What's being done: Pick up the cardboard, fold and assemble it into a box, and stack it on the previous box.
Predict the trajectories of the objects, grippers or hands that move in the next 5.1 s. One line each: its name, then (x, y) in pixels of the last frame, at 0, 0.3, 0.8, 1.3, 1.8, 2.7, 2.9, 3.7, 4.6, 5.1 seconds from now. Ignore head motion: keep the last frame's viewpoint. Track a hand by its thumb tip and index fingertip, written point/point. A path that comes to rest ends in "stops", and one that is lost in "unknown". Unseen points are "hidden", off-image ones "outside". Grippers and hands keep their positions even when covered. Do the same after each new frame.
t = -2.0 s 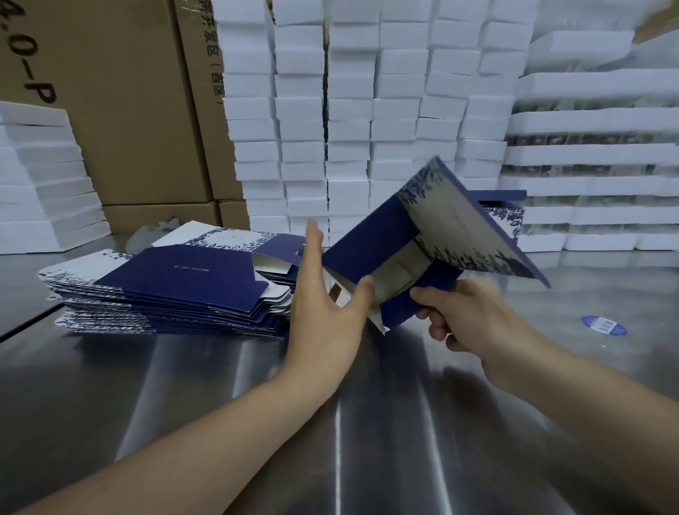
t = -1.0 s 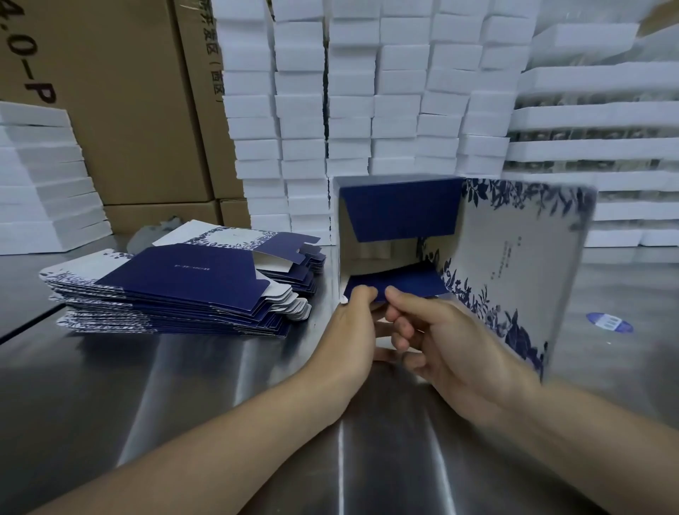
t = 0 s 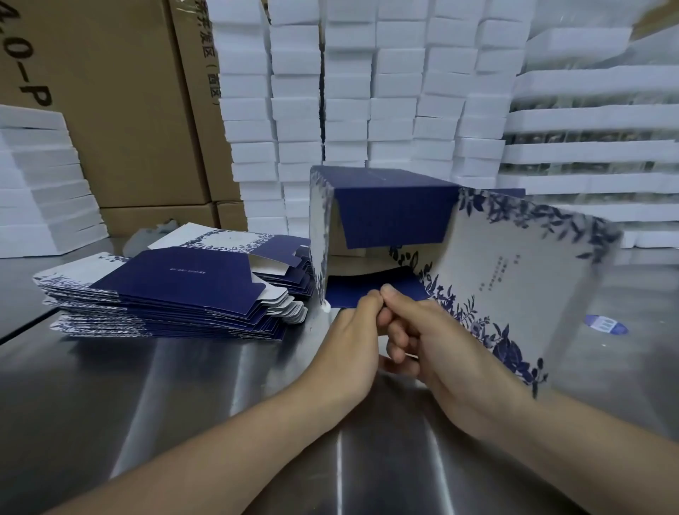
navy and white floral cardboard box: (395, 239) (400, 231) (387, 234) (401, 256) (391, 288) (384, 290) (393, 296) (394, 298) (389, 295) (387, 290)
left hand: (377, 287)/(403, 341) (368, 282)/(409, 317) (347, 277)/(388, 289) (344, 267)/(372, 289) (324, 251)/(337, 254) (376, 272)/(379, 253) (376, 272)/(381, 255) (383, 268)/(387, 258) (360, 267)/(365, 253) (350, 265)/(355, 248)
right hand: (381, 284)/(379, 324) (392, 278)/(387, 308) (396, 274)/(393, 308) (427, 253)/(417, 218) (416, 250)/(433, 248) (399, 278)/(391, 253) (399, 279)/(398, 259) (405, 275)/(404, 260) (421, 272)/(421, 264) (426, 265)/(423, 256)

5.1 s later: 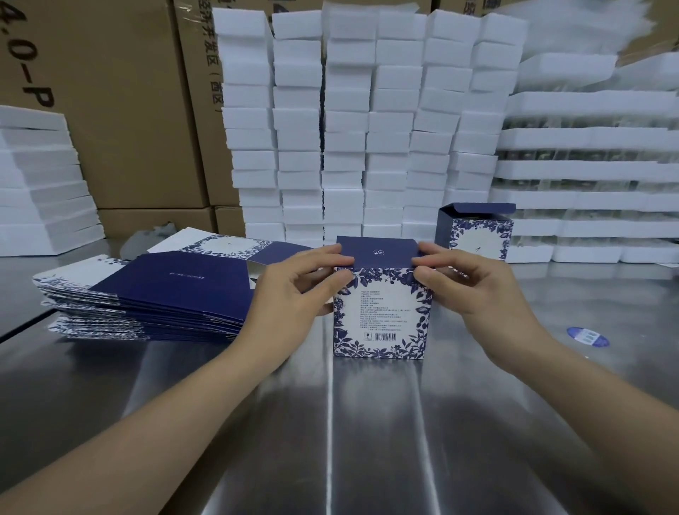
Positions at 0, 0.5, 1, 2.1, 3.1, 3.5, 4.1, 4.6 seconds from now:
navy and white floral cardboard box: (381, 299) (378, 276) (371, 287) (370, 287) (365, 290) (347, 282) (380, 289) (408, 252)
left hand: (346, 275)/(350, 259) (355, 306)/(344, 233) (346, 282)/(346, 264) (348, 285)/(350, 284) (332, 258)/(327, 248) (311, 239)/(324, 224) (369, 284)/(379, 256) (370, 305)/(356, 241)
right hand: (418, 276)/(416, 268) (413, 304)/(412, 238) (396, 303)/(396, 259) (410, 282)/(409, 287) (400, 288)/(412, 253) (384, 311)/(385, 278) (373, 319)/(404, 250) (395, 289)/(451, 216)

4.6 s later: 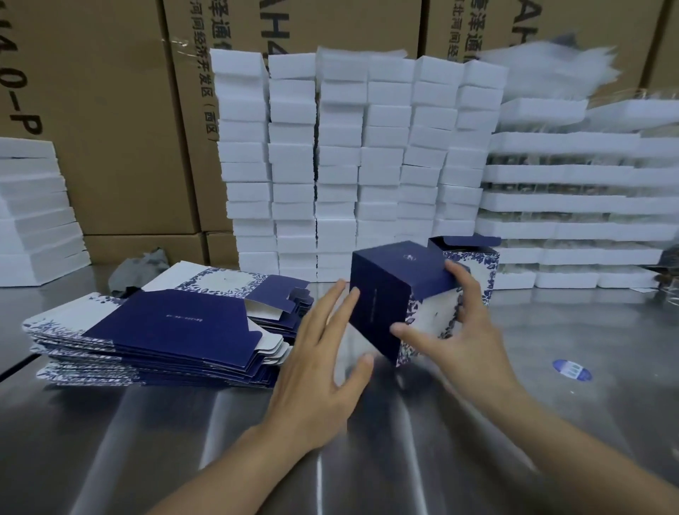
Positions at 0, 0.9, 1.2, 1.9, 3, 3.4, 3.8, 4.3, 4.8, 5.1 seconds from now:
navy and white floral cardboard box: (407, 301) (472, 201) (465, 209) (466, 212) (487, 218) stops
navy and white floral cardboard box: (223, 284) (223, 284) (223, 284) (223, 284) (223, 284) (223, 284) (252, 302) (349, 218) (387, 227) (364, 291)
left hand: (371, 349)/(356, 286) (377, 362)/(387, 314) (376, 364)/(388, 314) (373, 365)/(385, 318) (354, 361)/(363, 353) (278, 343)/(241, 309) (278, 363)/(288, 342) (244, 208)/(252, 196) (284, 266)/(281, 251) (321, 316)/(338, 313)
right hand: (394, 332)/(446, 260) (440, 233)/(514, 187) (442, 231)/(511, 191) (439, 246)/(507, 211) (431, 363)/(435, 347) (436, 383)/(437, 366) (434, 376)/(437, 365) (418, 320)/(460, 262) (462, 280)/(468, 266) (449, 303)/(428, 285)

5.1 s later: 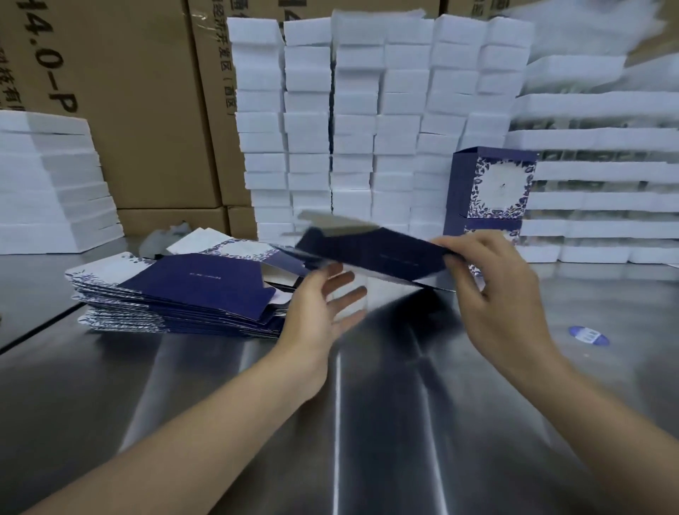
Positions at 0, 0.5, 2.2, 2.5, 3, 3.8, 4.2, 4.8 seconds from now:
navy and white floral cardboard box: (371, 252) (384, 252) (395, 269) (402, 275) (404, 274) (404, 263) (404, 275) (381, 282)
left hand: (328, 272)/(345, 270) (282, 261)/(327, 270) (375, 252)/(302, 206) (362, 276)/(358, 258) (339, 262)/(353, 258) (339, 234)/(346, 235) (356, 249)/(383, 256) (370, 259)/(349, 227)
right hand: (454, 259)/(433, 241) (486, 241)/(477, 217) (474, 217)/(429, 230) (446, 277)/(427, 269) (447, 277)/(439, 266) (468, 234)/(455, 243) (460, 251)/(419, 250) (404, 305)/(410, 286)

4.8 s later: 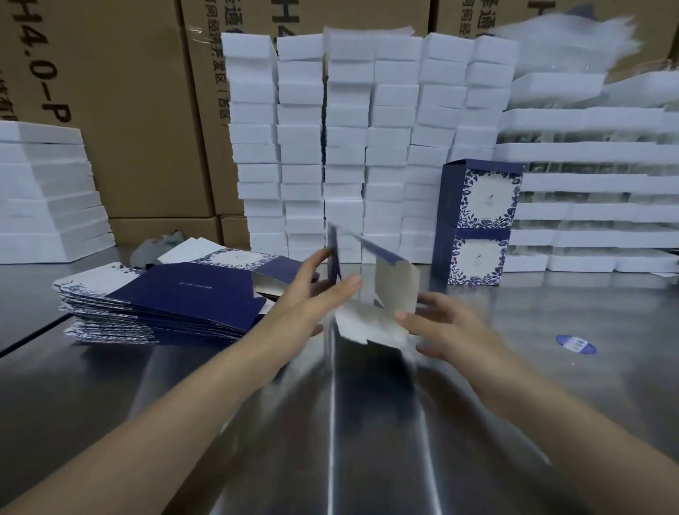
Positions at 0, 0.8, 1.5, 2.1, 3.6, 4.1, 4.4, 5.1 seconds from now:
navy and white floral cardboard box: (371, 292) (374, 282) (378, 287) (376, 281) (388, 266) (389, 248) (388, 255) (391, 255)
left hand: (358, 270)/(339, 238) (313, 257)/(319, 279) (305, 301)/(335, 253) (336, 284)/(323, 238) (359, 279)/(324, 272) (370, 297)/(396, 317) (358, 297)/(387, 318) (360, 289)/(394, 306)
right hand: (393, 315)/(400, 296) (441, 275)/(430, 281) (452, 308)/(427, 252) (413, 295)/(479, 211) (393, 294)/(385, 317) (374, 294)/(386, 318) (375, 302)/(381, 324) (396, 300)/(388, 311)

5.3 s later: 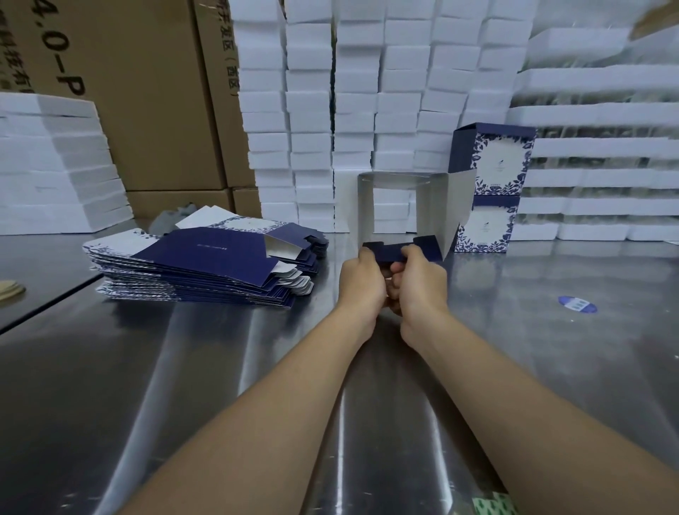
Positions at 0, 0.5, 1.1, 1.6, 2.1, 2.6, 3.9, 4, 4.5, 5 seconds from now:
navy and white floral cardboard box: (401, 216) (377, 212) (374, 218) (393, 208) (415, 202) (442, 201) (414, 205) (412, 205) (412, 206) (387, 228)
left hand: (367, 257)/(393, 263) (369, 253)/(395, 267) (350, 249)/(370, 261) (367, 245)/(382, 269) (393, 237)/(389, 254) (408, 252)/(403, 267) (377, 258)/(383, 265) (376, 253)/(383, 263) (374, 258)/(383, 266) (368, 240)/(340, 213)
right hand: (401, 255)/(392, 268) (392, 252)/(389, 270) (404, 244)/(425, 244) (427, 226)/(427, 239) (432, 243)/(415, 255) (438, 240)/(424, 258) (414, 255)/(408, 263) (414, 257)/(408, 264) (426, 255)/(417, 263) (427, 243)/(416, 271)

